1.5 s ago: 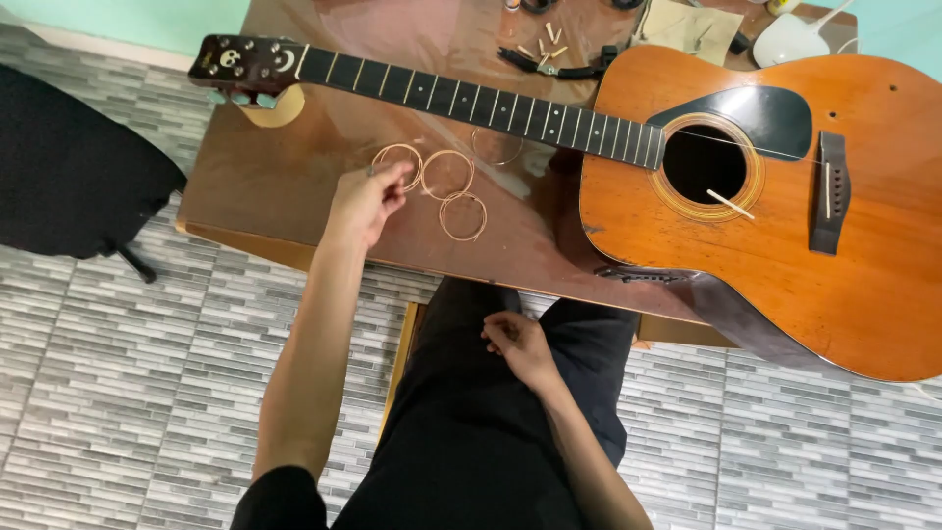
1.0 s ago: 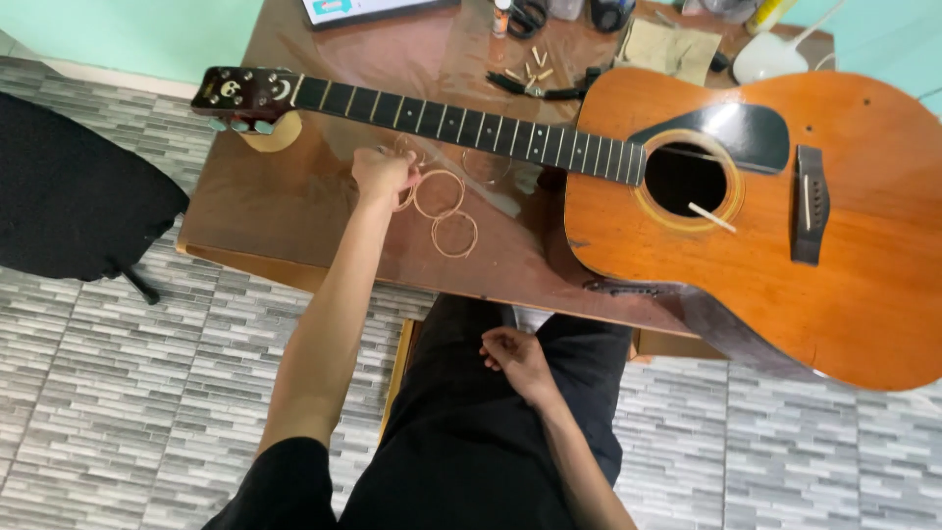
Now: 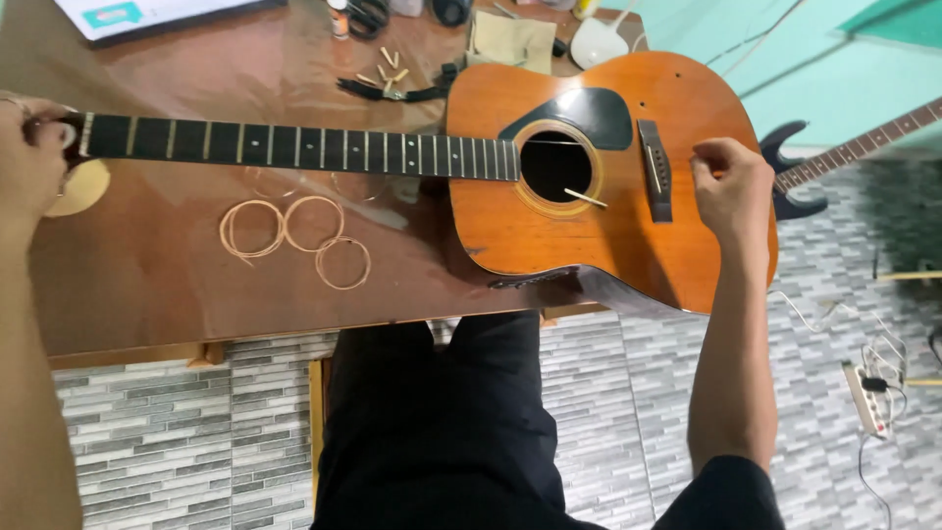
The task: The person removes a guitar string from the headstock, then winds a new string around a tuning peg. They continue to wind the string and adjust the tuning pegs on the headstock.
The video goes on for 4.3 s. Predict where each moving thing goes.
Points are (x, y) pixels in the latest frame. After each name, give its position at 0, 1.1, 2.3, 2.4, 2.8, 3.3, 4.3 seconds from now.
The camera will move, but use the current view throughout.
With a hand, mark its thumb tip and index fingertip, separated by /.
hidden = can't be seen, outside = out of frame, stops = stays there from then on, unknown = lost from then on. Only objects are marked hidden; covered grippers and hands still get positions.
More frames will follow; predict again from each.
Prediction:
loose thin steel guitar string: (427, 135) (379, 152) (305, 73) (255, 54) (35, 77) (21, 88) outside
left hand: (57, 121)/(72, 112) (18, 127)/(27, 130) outside/(8, 89) outside/(15, 80) outside/(13, 66) outside/(8, 110) outside
right hand: (700, 159)/(692, 153) (638, 192)/(631, 188) (528, 87)/(513, 90) (456, 62)/(451, 77) (50, 114)/(75, 114) (34, 82)/(58, 96) outside

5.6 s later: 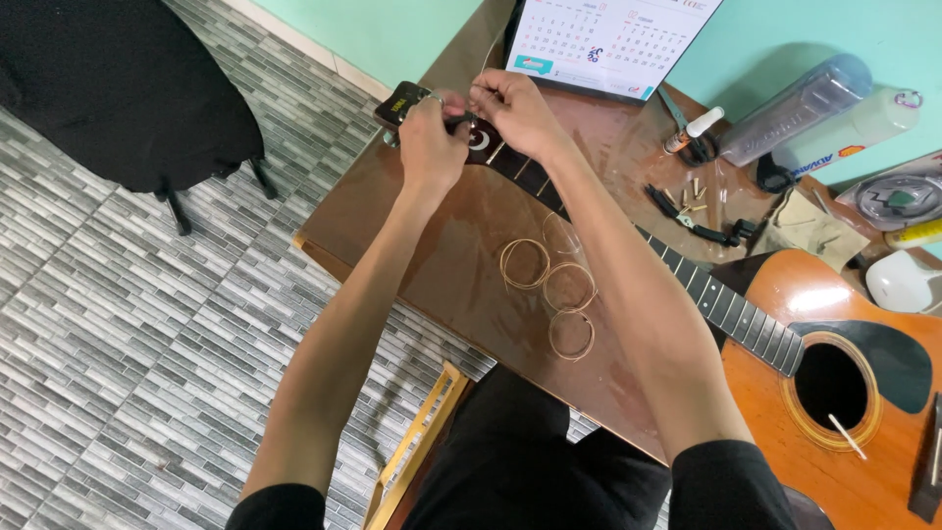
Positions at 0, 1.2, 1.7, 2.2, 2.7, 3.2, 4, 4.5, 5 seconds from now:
loose thin steel guitar string: (481, 77) (487, 74) (497, 69) (675, 163) outside outside outside outside outside
left hand: (460, 126)/(465, 110) (471, 92)/(462, 112) (459, 121)/(482, 94) (587, 160)/(671, 131) outside outside outside outside outside
right hand: (471, 90)/(478, 109) (482, 81)/(480, 99) (495, 80)/(495, 96) (674, 170)/(666, 199) outside outside outside outside outside

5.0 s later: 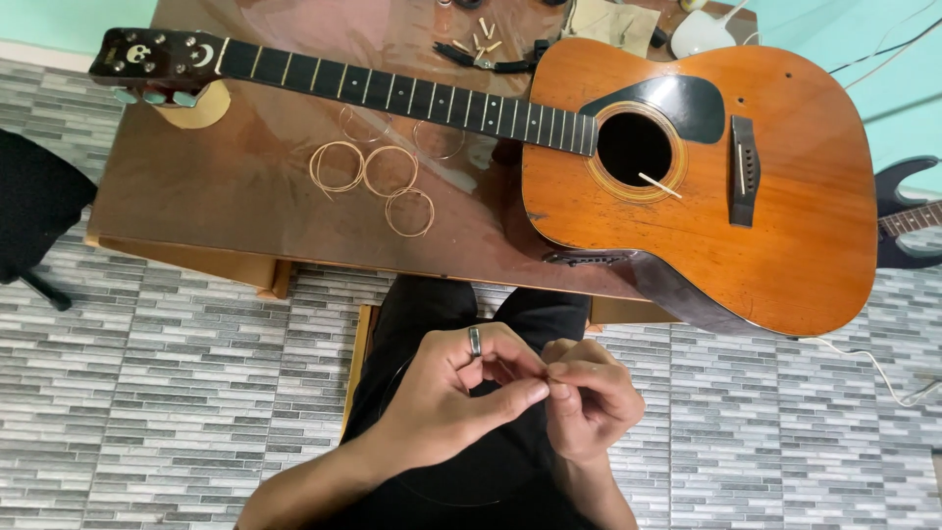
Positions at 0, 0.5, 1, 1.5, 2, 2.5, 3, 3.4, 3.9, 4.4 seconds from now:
loose thin steel guitar string: (546, 377) (542, 375) (543, 376) (528, 361) (504, 369) (511, 366) (525, 365) (527, 365) (527, 372) (513, 380)
left hand: (545, 391)/(549, 379) (539, 370)/(527, 383) (543, 372)/(530, 383) (520, 352)/(518, 364) (498, 368)/(489, 377) (499, 356)/(493, 369) (521, 358)/(516, 363) (524, 354)/(525, 353) (527, 371)/(525, 369) (502, 388)/(499, 387)
right hand: (556, 383)/(556, 373) (547, 379)/(551, 372) (546, 380)/(550, 378) (530, 370)/(532, 366) (507, 375)/(513, 373) (513, 374)/(513, 372) (529, 366)/(531, 369) (533, 368)/(533, 374) (535, 374)/(537, 378) (515, 380)/(517, 386)

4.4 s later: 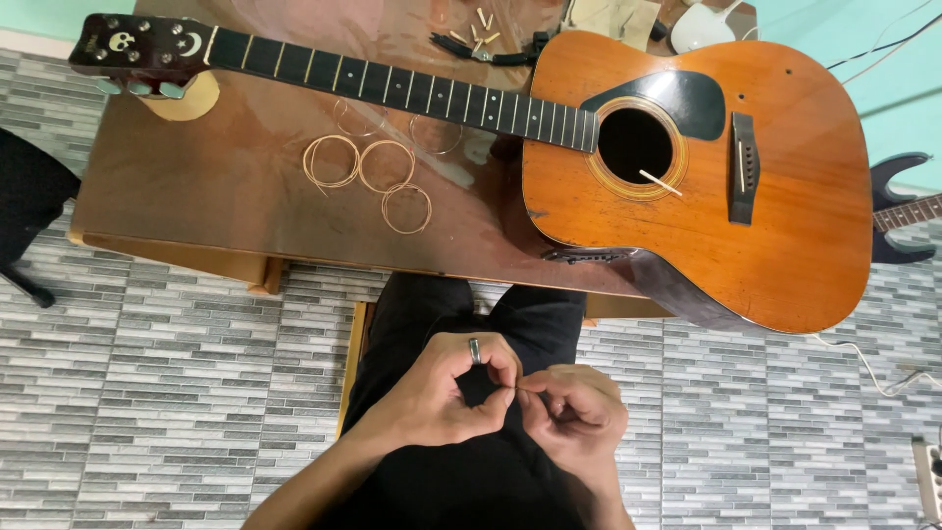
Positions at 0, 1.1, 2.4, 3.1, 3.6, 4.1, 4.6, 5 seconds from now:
loose thin steel guitar string: (518, 384) (448, 302) (455, 366) (521, 354) (524, 326) (514, 347) (516, 340) (510, 353)
small white saddle strip: (659, 183) (659, 183) (659, 183) (659, 183) (665, 182) (723, 144) (732, 164) (732, 164)
left hand: (507, 393)/(504, 392) (531, 378)/(527, 366) (459, 341)/(461, 339) (567, 294)/(572, 286) (500, 326)/(503, 330) (494, 351)/(498, 353) (497, 344)/(499, 346) (507, 345)/(509, 346)
right hand: (519, 384)/(521, 390) (542, 376)/(544, 378) (471, 349)/(471, 345) (573, 305)/(569, 301) (667, 195)/(685, 175) (729, 160)/(726, 167) (583, 278)/(582, 279) (516, 351)/(523, 349)

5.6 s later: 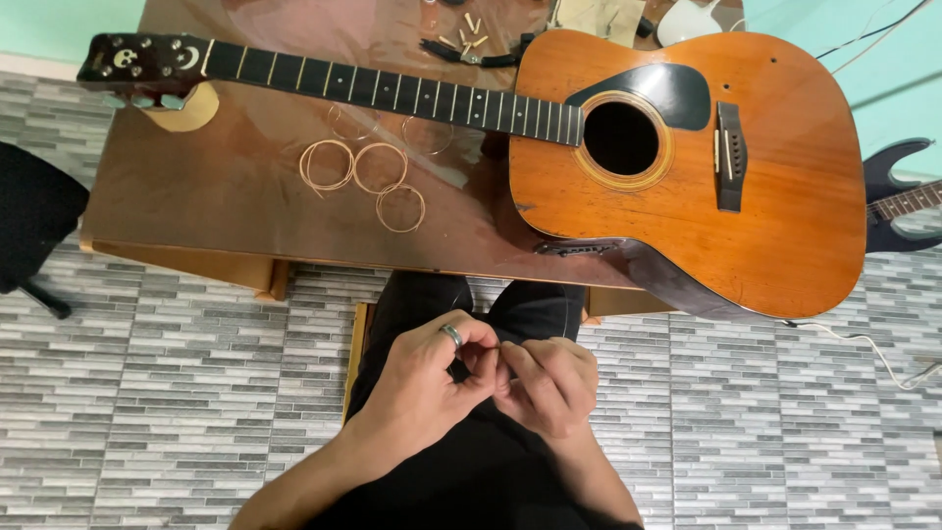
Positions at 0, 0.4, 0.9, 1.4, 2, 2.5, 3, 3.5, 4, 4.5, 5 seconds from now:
loose thin steel guitar string: (497, 344) (485, 353) (492, 359) (489, 359) (461, 385) (504, 352) (505, 357) (522, 352) (521, 361) (512, 372) (522, 375)
left hand: (499, 354)/(488, 356) (479, 368)/(470, 368) (485, 368)/(480, 372) (480, 366)/(478, 373) (450, 395)/(453, 396) (498, 365)/(500, 342) (488, 347)/(492, 361) (509, 371)/(515, 349) (516, 355)/(512, 358) (512, 380)/(508, 376) (525, 392)/(516, 369)
right hand: (497, 352)/(506, 347) (488, 362)/(493, 366) (500, 351)/(499, 361) (491, 360)/(504, 370) (466, 384)/(470, 393) (506, 352)/(515, 353) (507, 359)/(514, 362) (533, 351)/(532, 360) (525, 365)/(532, 361) (526, 371)/(527, 377) (538, 370)/(534, 377)

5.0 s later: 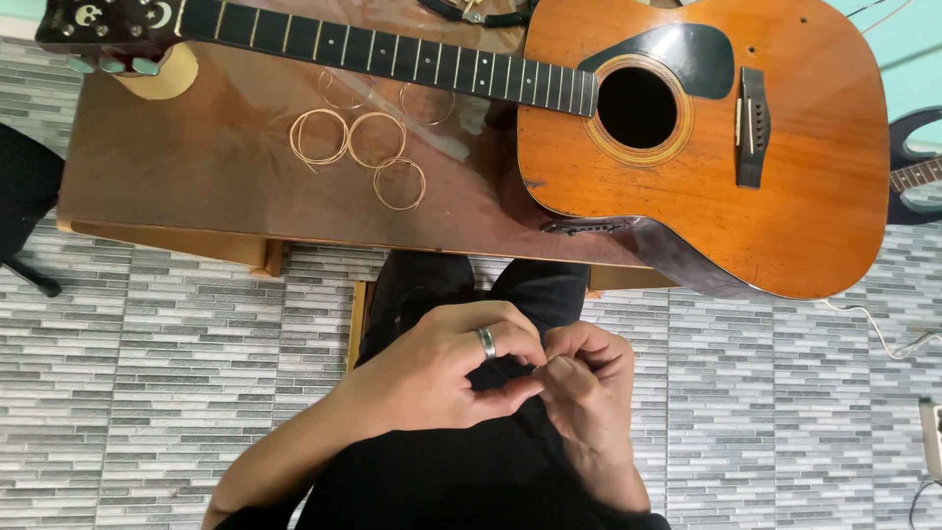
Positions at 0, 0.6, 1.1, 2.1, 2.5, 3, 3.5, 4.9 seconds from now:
loose thin steel guitar string: (537, 365) (539, 351) (532, 353) (532, 348) (530, 343) (529, 330) (532, 355) (533, 363)
left hand: (541, 385)/(534, 363) (539, 354)/(534, 354) (533, 351)/(521, 353) (539, 353)/(536, 358) (529, 348)/(532, 352) (511, 340)/(516, 341) (533, 359)/(531, 358) (534, 371)/(523, 380)
right hand: (552, 358)/(548, 364) (553, 354)/(543, 356) (542, 362)/(536, 354) (546, 356)/(552, 361) (544, 358)/(558, 366) (539, 334)/(545, 342) (536, 361)/(547, 357) (540, 370)/(553, 373)

